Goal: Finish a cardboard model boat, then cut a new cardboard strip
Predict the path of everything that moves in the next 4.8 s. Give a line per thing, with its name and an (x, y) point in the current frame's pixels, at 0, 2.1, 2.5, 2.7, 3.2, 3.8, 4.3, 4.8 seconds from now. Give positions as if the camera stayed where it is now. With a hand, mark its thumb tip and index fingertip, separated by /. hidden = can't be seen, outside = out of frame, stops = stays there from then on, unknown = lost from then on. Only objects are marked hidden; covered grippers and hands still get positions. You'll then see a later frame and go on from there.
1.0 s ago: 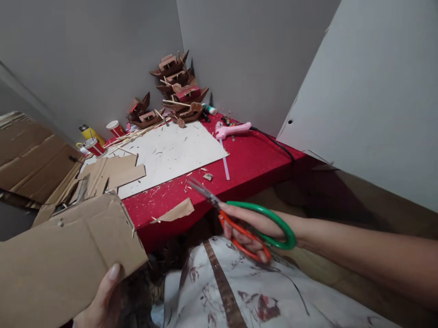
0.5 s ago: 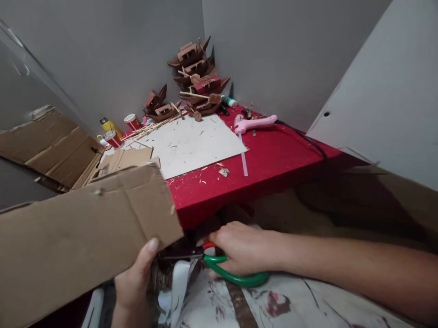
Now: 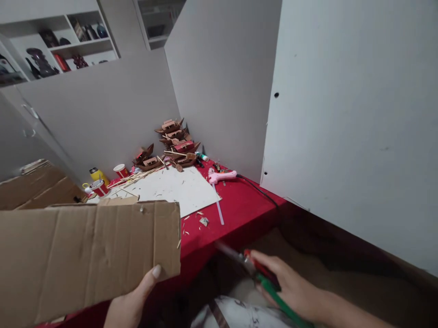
long brown cardboard sheet: (82, 255) hidden (110, 170) (104, 169) (122, 184) (120, 191) (124, 198) (134, 204)
green and orange handled scissors: (259, 276) (181, 212) (198, 186) (212, 194) (209, 230) (212, 235) (222, 243) (224, 244)
right hand: (252, 281)/(249, 276) (176, 242)/(187, 223) (183, 188)/(187, 188) (202, 193)/(199, 205) (209, 240)/(202, 244) (208, 250)/(210, 249) (215, 260)/(227, 263) (214, 251)/(227, 263)

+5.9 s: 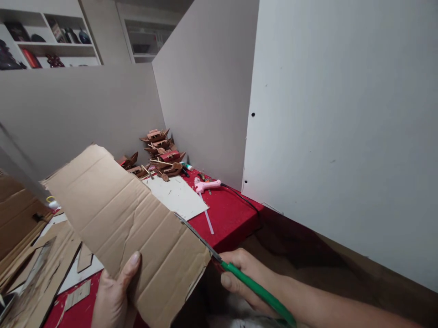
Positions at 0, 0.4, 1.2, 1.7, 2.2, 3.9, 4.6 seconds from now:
long brown cardboard sheet: (127, 230) (133, 234) (142, 241) (150, 254) (160, 262) (158, 262) (168, 269)
left hand: (141, 252)/(129, 236) (147, 262)/(133, 243) (153, 269)/(138, 251) (150, 276)/(138, 256) (152, 272)/(137, 251) (151, 274)/(136, 255) (154, 270)/(138, 256)
right hand: (220, 286)/(234, 284) (223, 290)/(233, 296) (228, 281)/(233, 294) (230, 287)/(239, 298) unknown

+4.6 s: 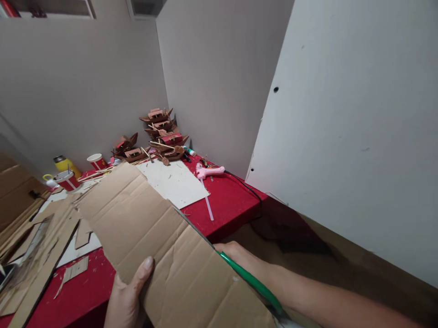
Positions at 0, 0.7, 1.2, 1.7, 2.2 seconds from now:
long brown cardboard sheet: (164, 251) (174, 253) (180, 256) (165, 272) (148, 297)
green and orange handled scissors: (224, 256) (225, 254) (220, 248) (200, 247) (193, 263)
left hand: (150, 252)/(134, 237) (157, 259)/(140, 239) (160, 260)/(143, 239) (141, 279)/(127, 253) (94, 291)/(93, 265)
right hand: (210, 273)/(205, 276) (208, 265)/(206, 273) (201, 248)/(198, 261) (185, 263)/(182, 265) (180, 284)/(180, 294)

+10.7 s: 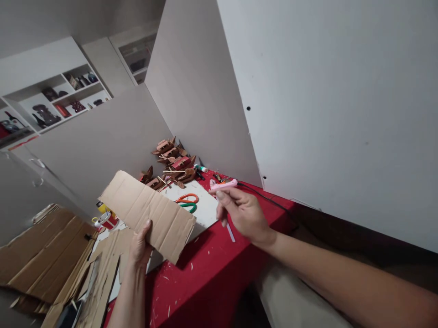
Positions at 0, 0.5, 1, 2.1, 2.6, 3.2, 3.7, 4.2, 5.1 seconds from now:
long brown cardboard sheet: (147, 215) (157, 219) (160, 213) (158, 232) (163, 225) (152, 236) (157, 222) (129, 213) (129, 219)
green and orange handled scissors: (185, 202) (185, 202) (185, 202) (185, 202) (185, 202) (185, 202) (185, 202) (178, 207) (175, 209)
left hand: (153, 222)/(148, 216) (158, 225)/(155, 219) (144, 226)/(146, 227) (121, 231)/(121, 229) (138, 225)/(146, 216) (124, 231)/(129, 225) (143, 229)/(146, 225) (128, 223)/(127, 221) (124, 229)/(128, 224)
right hand: (214, 197)/(205, 198) (189, 205)/(187, 203) (167, 205)/(166, 209) (169, 217)/(166, 219) (171, 233)/(163, 240) (172, 200)/(167, 216) (168, 206)/(169, 215) (189, 210)/(185, 209) (165, 215)/(173, 222)

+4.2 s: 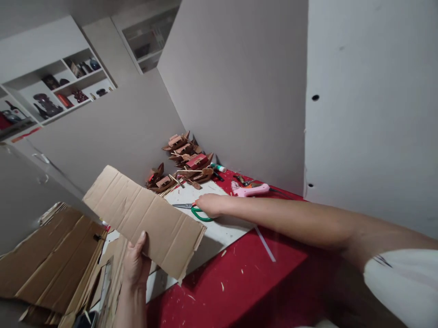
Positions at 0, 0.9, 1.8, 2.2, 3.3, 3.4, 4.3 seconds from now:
long brown cardboard sheet: (144, 219) (144, 227) (157, 229) (165, 234) stops
green and orange handled scissors: (195, 210) (200, 218) (207, 223) (206, 218) (213, 226) stops
left hand: (144, 231)/(141, 227) (140, 239)/(143, 231) (156, 237)/(155, 228) (155, 240)/(155, 232) (157, 239)/(156, 229) stops
right hand: (209, 214)/(203, 213) (193, 227)/(197, 232) (200, 225)/(213, 239) (199, 222)/(215, 242) (206, 244)/(203, 245) stops

